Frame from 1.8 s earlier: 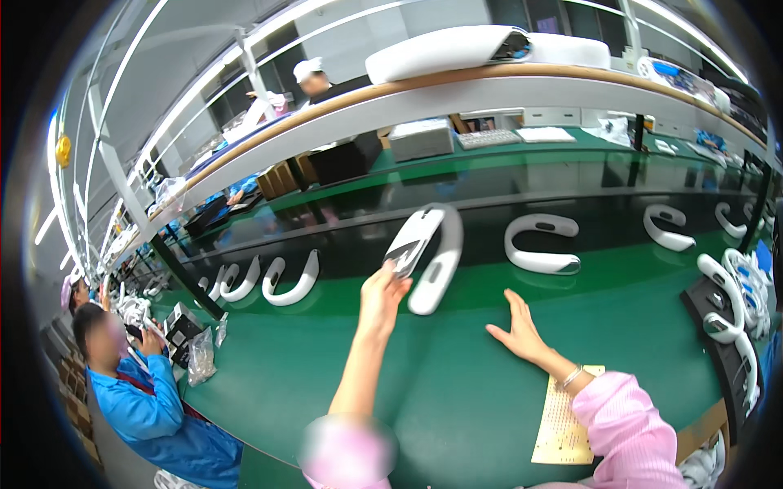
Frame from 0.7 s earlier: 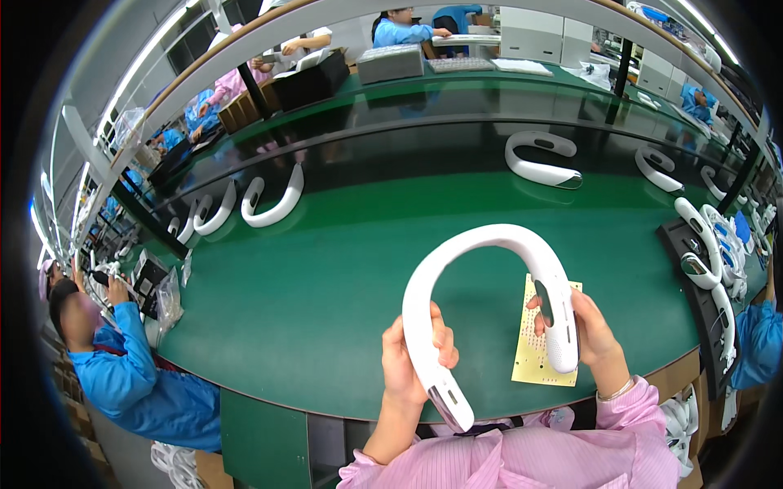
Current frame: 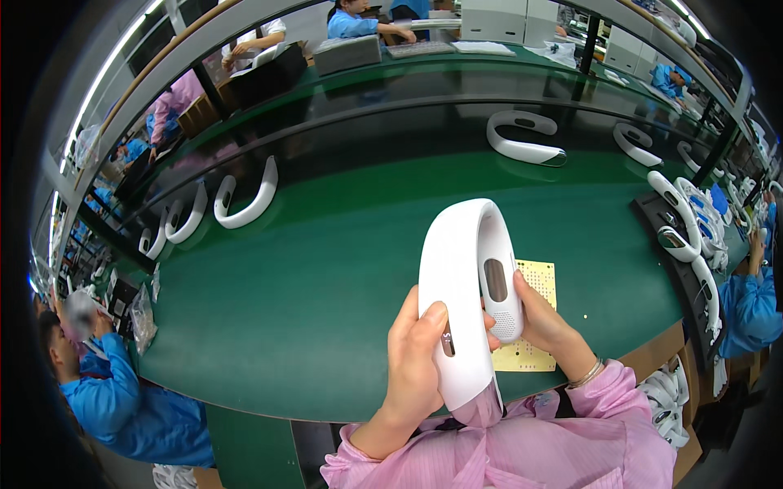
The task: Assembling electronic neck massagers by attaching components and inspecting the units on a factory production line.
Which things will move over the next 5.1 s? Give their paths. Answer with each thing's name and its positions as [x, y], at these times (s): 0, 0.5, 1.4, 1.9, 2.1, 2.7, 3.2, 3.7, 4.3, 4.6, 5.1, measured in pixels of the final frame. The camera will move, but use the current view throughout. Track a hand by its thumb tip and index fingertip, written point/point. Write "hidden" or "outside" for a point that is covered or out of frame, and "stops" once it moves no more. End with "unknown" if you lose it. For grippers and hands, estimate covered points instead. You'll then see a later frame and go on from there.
white U-shaped neck massager: [467, 214] [490, 204] [443, 221] [473, 276] [423, 353] [378, 355] [339, 133] stops
white U-shaped neck massager: [246, 216] [246, 216] [246, 216] [246, 216] [246, 216] [246, 216] [298, 201] [378, 248] [311, 280] [301, 271] [293, 257]
left hand: [428, 303]/[463, 291] [388, 321]/[398, 274] [394, 293]/[403, 284] [395, 371]/[361, 303] [326, 313]/[350, 286] [313, 276]/[352, 274] [313, 212]/[297, 187] [348, 294]/[358, 243] [269, 368]/[308, 314] [271, 348]/[306, 305] [278, 327]/[327, 313]
right hand: [517, 271]/[484, 284] [535, 271]/[506, 272] [474, 319]/[483, 257] [514, 281]/[528, 242] [508, 249]/[490, 246] [453, 259]/[460, 246] [436, 186]/[429, 191] [436, 246]/[442, 188] [422, 338]/[424, 327] [418, 333]/[421, 324] [408, 321]/[407, 315]

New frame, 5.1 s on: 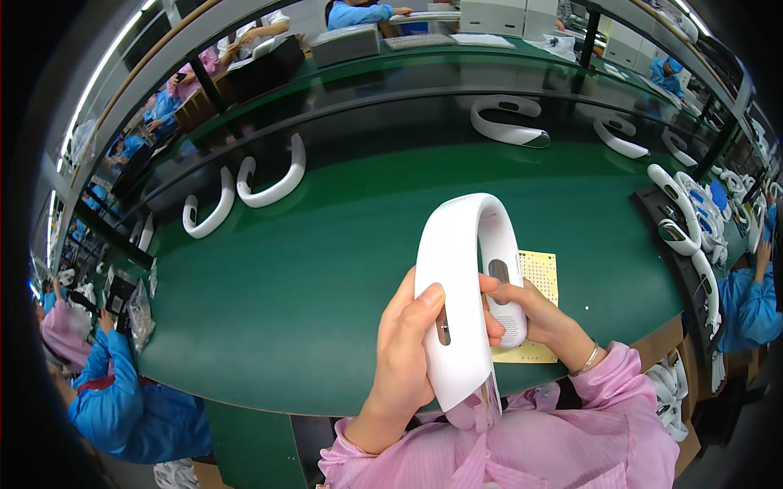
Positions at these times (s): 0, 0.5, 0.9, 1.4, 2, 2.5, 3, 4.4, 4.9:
white U-shaped neck massager: [465, 208] [470, 204] [486, 195] [401, 219] [549, 197] [528, 246] [492, 296] [338, 308] [476, 117]
white U-shaped neck massager: [213, 222] [213, 222] [213, 222] [213, 222] [213, 222] [213, 222] [213, 222] [213, 222] [313, 193]
left hand: [426, 285]/[468, 269] [431, 289]/[468, 275] [388, 298]/[423, 268] [385, 287]/[377, 270] [382, 322]/[397, 282] [392, 332]/[362, 275] [351, 321]/[375, 266] [375, 286]/[392, 256] [331, 209]/[315, 191]
right hand: [491, 288]/[480, 286] [486, 291]/[475, 288] [497, 286]/[490, 281] [514, 357]/[490, 277] [514, 269]/[523, 228] [526, 248]/[530, 211] [520, 212]/[505, 235] [502, 228]/[495, 241] [552, 130]/[536, 142]

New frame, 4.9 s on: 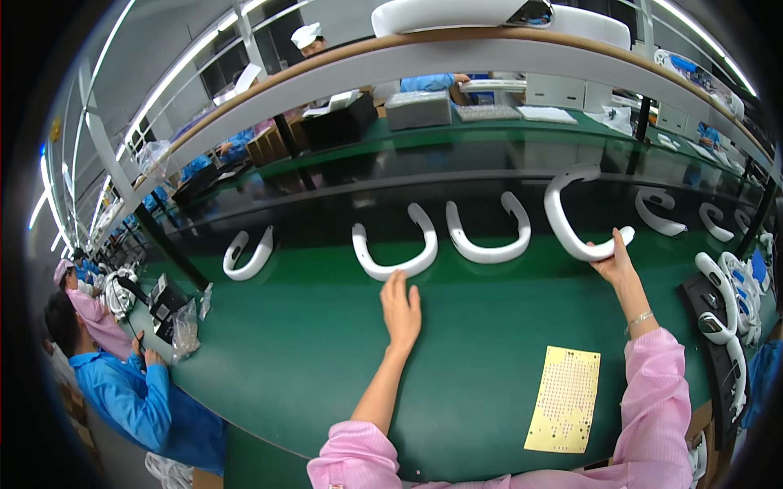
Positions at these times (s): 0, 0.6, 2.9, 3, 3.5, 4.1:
white U-shaped neck massager: [560, 226] [551, 246] stops
white U-shaped neck massager: [489, 256] [477, 268] [413, 365] [417, 363] [418, 362] [449, 334]
white U-shaped neck massager: [398, 271] [386, 296] [342, 353] stops
left hand: [414, 290]/[401, 271] [378, 313]/[363, 307] [439, 445]/[441, 421] [440, 446]/[444, 423] [441, 435]/[441, 410] [379, 383]/[421, 384]
right hand: [615, 227]/[600, 238] [516, 264]/[521, 249] [455, 448]/[455, 419] [455, 449]/[461, 425] [457, 443]/[463, 422] [528, 359]/[511, 351]

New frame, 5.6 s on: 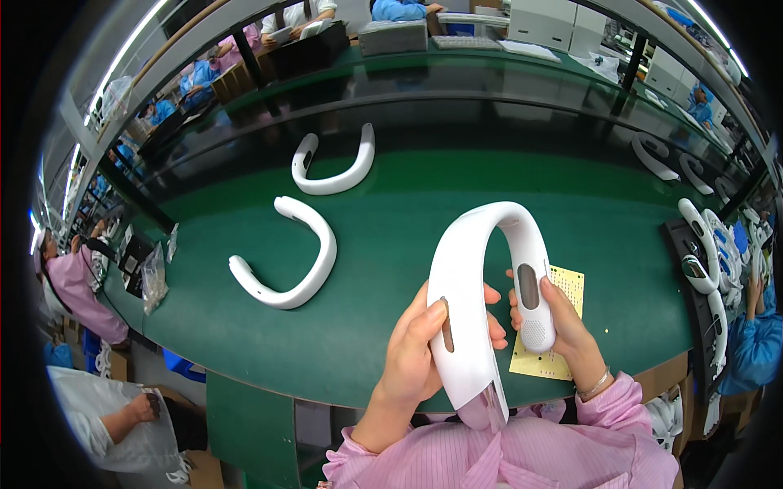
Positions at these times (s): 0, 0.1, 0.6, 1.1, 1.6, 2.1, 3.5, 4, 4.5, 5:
white U-shaped neck massager: [489, 214] [496, 212] [437, 226] [493, 258] [451, 334] [431, 345] [602, 140] stops
white U-shaped neck massager: [334, 185] [334, 185] [334, 185] [334, 185] [334, 185] [334, 185] [496, 275] [452, 225] [442, 219] [460, 218]
left hand: [437, 300]/[467, 263] [425, 297]/[445, 256] [416, 283]/[415, 267] [403, 298]/[420, 279] [348, 304]/[370, 263] [336, 248]/[385, 255] [427, 356]/[399, 299] [379, 324]/[418, 288] [393, 296]/[427, 275] [431, 296]/[449, 278]
right hand: [544, 274]/[511, 273] [552, 275]/[524, 269] [538, 343]/[522, 269] [521, 307]/[515, 273] [535, 236]/[527, 228] [501, 222]/[500, 231] [540, 287]/[500, 239] [524, 278]/[483, 289] [515, 273]/[479, 287] [512, 273]/[476, 289]

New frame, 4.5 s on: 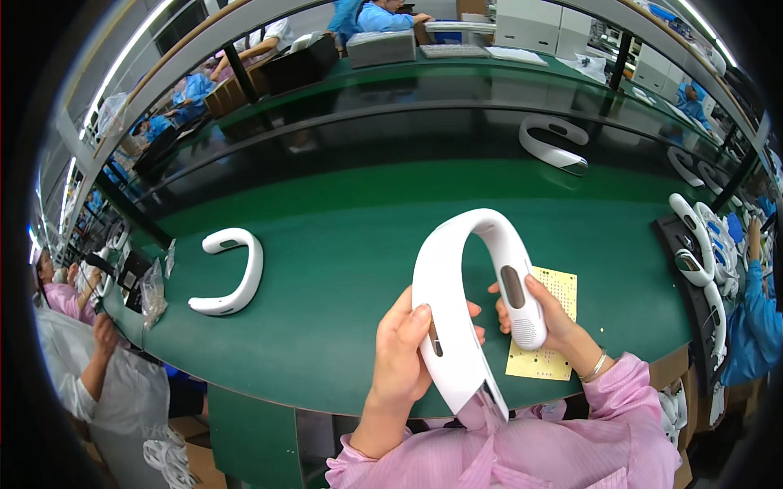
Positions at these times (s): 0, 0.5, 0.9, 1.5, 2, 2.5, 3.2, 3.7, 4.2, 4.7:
white U-shaped neck massager: [253, 273] [253, 273] [253, 273] [253, 273] [253, 273] [253, 273] [253, 273] [253, 273] [262, 261] [442, 215]
white U-shaped neck massager: [465, 222] [483, 220] [488, 221] [471, 225] [447, 226] [552, 268] [488, 346] [425, 242] [405, 142] [405, 142]
left hand: [420, 300]/[448, 278] [461, 298]/[472, 280] [462, 305]/[472, 284] [411, 295]/[394, 274] [425, 293]/[422, 277] [438, 391]/[413, 309] [341, 279]/[391, 284] [344, 282]/[357, 271] [266, 297]/[249, 291] [367, 313]/[407, 268]
right hand: [528, 274]/[492, 290] [525, 275]/[489, 292] [524, 275]/[488, 293] [551, 300]/[534, 257] [522, 341]/[497, 287] [549, 289]/[560, 242] [532, 233]/[505, 259] [488, 196]/[484, 200] [451, 246]/[437, 229] [514, 274]/[494, 263]

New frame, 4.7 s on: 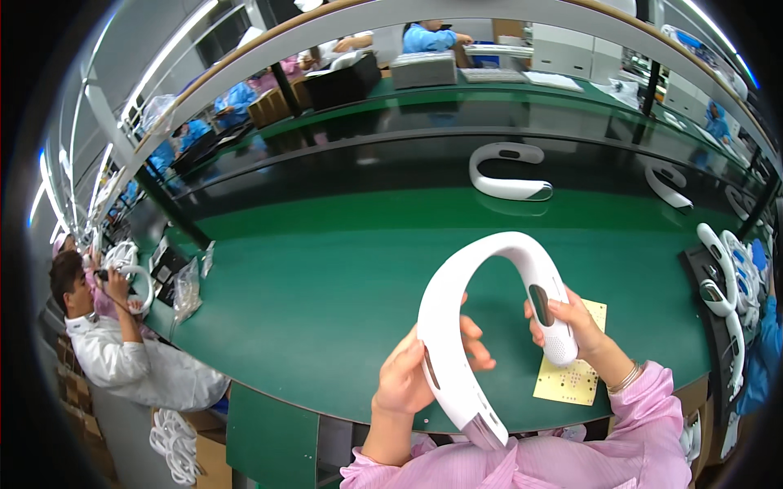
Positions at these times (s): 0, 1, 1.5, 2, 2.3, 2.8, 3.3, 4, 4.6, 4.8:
white U-shaped neck massager: [489, 244] [514, 241] [518, 242] [483, 325] [480, 320] [483, 315] [486, 299] [521, 264] [517, 267] [528, 274]
left hand: [414, 331]/[452, 291] [441, 312]/[482, 295] [459, 311]/[495, 295] [472, 374]/[462, 348] [477, 392]/[487, 366] [487, 404]/[492, 387] [470, 342]/[452, 305] [408, 337]/[445, 316] [474, 334]/[467, 312] [486, 343]/[483, 321]
right hand: [550, 303]/[533, 291] [566, 304]/[551, 295] [562, 303]/[547, 300] [557, 296]/[543, 283] [509, 365]/[508, 345] [502, 409]/[510, 389] [527, 399]/[544, 373] [580, 343]/[555, 325] [572, 378]/[571, 312] [554, 397]/[544, 343]

